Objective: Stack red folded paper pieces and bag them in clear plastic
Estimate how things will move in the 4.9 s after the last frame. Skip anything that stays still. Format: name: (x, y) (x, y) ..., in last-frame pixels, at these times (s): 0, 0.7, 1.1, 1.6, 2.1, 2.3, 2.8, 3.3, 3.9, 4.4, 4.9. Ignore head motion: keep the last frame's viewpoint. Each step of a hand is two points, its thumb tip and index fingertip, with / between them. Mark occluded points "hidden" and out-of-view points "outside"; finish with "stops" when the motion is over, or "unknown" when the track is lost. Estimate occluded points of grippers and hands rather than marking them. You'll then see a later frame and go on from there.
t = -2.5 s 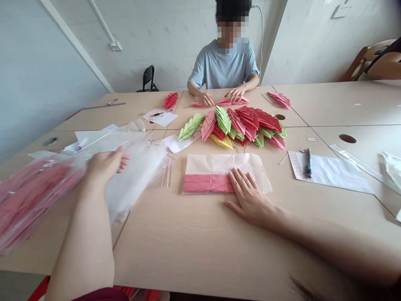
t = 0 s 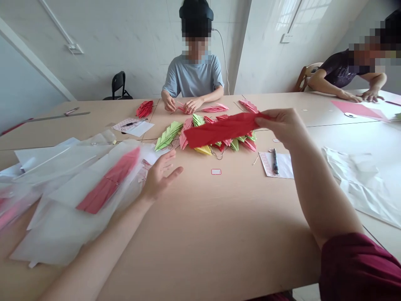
bunch of red folded paper pieces: (222, 130) (212, 154) (214, 158) (212, 159) (204, 153) (206, 155) (205, 160) (206, 163) (207, 161) (207, 165) (208, 161)
left hand: (181, 167)/(176, 152) (194, 156)/(195, 155) (200, 158)/(197, 156) (194, 156)/(194, 154) (192, 158)/(190, 156) (194, 160)/(193, 157) (199, 166)/(200, 165) (201, 170)/(206, 169) (198, 170)/(202, 167) (199, 173)/(206, 170) (197, 169)/(200, 168)
right hand: (256, 119)/(252, 118) (243, 146)/(239, 144) (242, 137)/(244, 125) (210, 165)/(208, 148) (212, 163)/(208, 149) (216, 158)/(211, 157) (213, 161)/(210, 163) (210, 166)/(206, 167) (213, 165)/(210, 166) (209, 172)/(205, 170) (217, 163)/(214, 161)

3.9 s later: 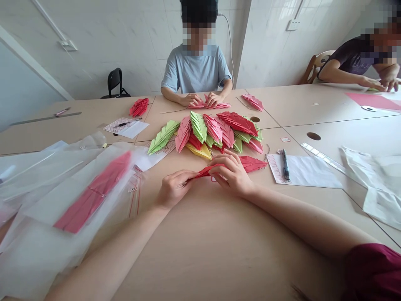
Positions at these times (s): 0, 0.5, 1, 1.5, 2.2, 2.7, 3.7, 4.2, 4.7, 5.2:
left hand: (196, 179)/(200, 176) (197, 182)/(205, 179) (194, 178)/(198, 177) (198, 181)/(203, 179) (196, 176)/(198, 177) (199, 176)/(197, 176) (195, 172)/(195, 173) (197, 175)/(198, 176) (192, 171)/(192, 172) (196, 172)/(196, 170)
right hand: (214, 174)/(210, 174) (208, 183)/(204, 180) (218, 171)/(215, 169) (211, 177)/(209, 177) (216, 173)/(214, 175) (213, 169)/(214, 169) (215, 167)/(215, 171) (213, 173)/(211, 173) (220, 164)/(220, 168) (213, 171)/(215, 169)

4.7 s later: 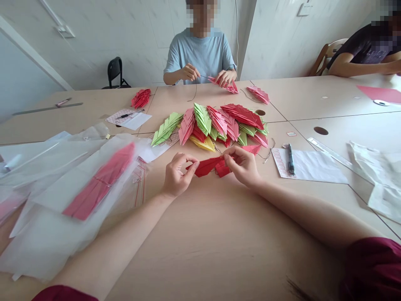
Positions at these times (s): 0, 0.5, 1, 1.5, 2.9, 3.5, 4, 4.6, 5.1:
bunch of red folded paper pieces: (211, 166) (210, 165) (207, 154) (204, 161) (206, 160) (210, 162) (210, 167) (211, 172) (211, 165)
left hand: (196, 163)/(196, 164) (200, 164)/(199, 162) (197, 159)/(199, 158) (189, 156)/(187, 168) (186, 159)/(185, 156) (198, 167)/(204, 162) (203, 173)/(209, 167) (204, 178)/(212, 173) (200, 171)/(204, 169)
right hand: (225, 155)/(224, 160) (218, 163)/(219, 161) (223, 157)/(224, 154) (216, 167)/(212, 158) (222, 159)/(219, 159) (220, 166)/(218, 166) (218, 169)/(216, 169) (213, 177)/(207, 176) (220, 167)/(218, 166)

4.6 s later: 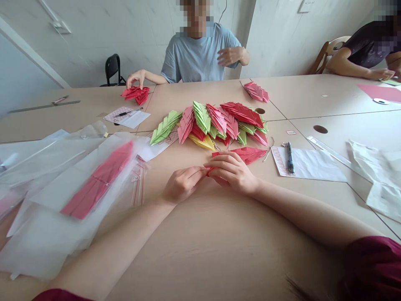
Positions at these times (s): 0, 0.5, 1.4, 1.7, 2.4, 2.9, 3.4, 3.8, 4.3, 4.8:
bunch of red folded paper pieces: (210, 171) (210, 164) (208, 169) (210, 168) (209, 170) (210, 170) (208, 173) (207, 173) (206, 172) (205, 159)
left hand: (203, 176)/(211, 172) (199, 170)/(203, 168) (201, 176)/(209, 172) (200, 172)/(203, 170) (203, 174)/(210, 169) (202, 172)/(209, 168) (203, 174)/(205, 173) (205, 173)/(204, 174) (203, 173)/(205, 173) (197, 164)/(197, 163)
right hand: (212, 176)/(206, 175) (219, 166)/(217, 165) (216, 170)/(209, 172) (220, 164)/(216, 166) (214, 170)/(213, 170) (217, 166)/(212, 164) (216, 173)/(204, 168) (217, 172)/(204, 166) (216, 171)/(205, 166) (218, 165)/(217, 161)

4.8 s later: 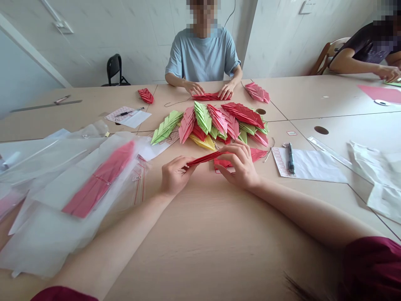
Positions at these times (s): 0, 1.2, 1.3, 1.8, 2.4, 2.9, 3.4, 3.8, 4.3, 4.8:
bunch of red folded paper pieces: (206, 159) (208, 162) (208, 162) (210, 167) (209, 167) (210, 165) (209, 168) (209, 167) (207, 165) (208, 163)
left hand: (198, 164)/(198, 163) (200, 167)/(201, 165) (200, 168)/(202, 166) (200, 170)/(204, 168) (201, 170)/(203, 169) (205, 172)/(205, 171) (204, 171)/(204, 173) (200, 170)/(201, 174) (205, 174)/(203, 174) (206, 175)/(207, 173)
right hand: (218, 165)/(218, 161) (220, 165)/(220, 162) (218, 165)/(220, 162) (217, 168)/(222, 163) (218, 168)/(224, 168) (219, 166)/(219, 166) (217, 169)/(221, 169) (215, 170)/(213, 167) (214, 169)/(212, 173) (212, 170)/(216, 174)

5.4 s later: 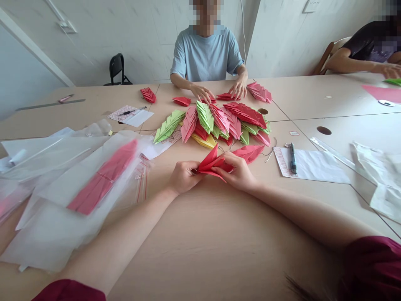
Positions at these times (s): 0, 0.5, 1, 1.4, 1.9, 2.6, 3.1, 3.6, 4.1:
bunch of red folded paper pieces: (212, 164) (215, 163) (216, 160) (216, 156) (215, 165) (213, 160) (212, 156) (213, 160) (215, 163)
left hand: (208, 172)/(207, 174) (203, 167)/(205, 165) (201, 165)/(202, 166) (200, 164)/(199, 166) (205, 169)/(206, 169) (204, 167)/(204, 167) (202, 164)/(200, 162) (204, 166)/(203, 165) (204, 169)/(205, 168)
right hand: (214, 169)/(216, 169) (221, 163)/(220, 161) (227, 157)/(224, 157) (233, 148)/(229, 147) (216, 170)/(214, 166) (224, 161)/(227, 160) (228, 153)/(230, 147) (225, 157)/(227, 159) (220, 167)/(219, 166)

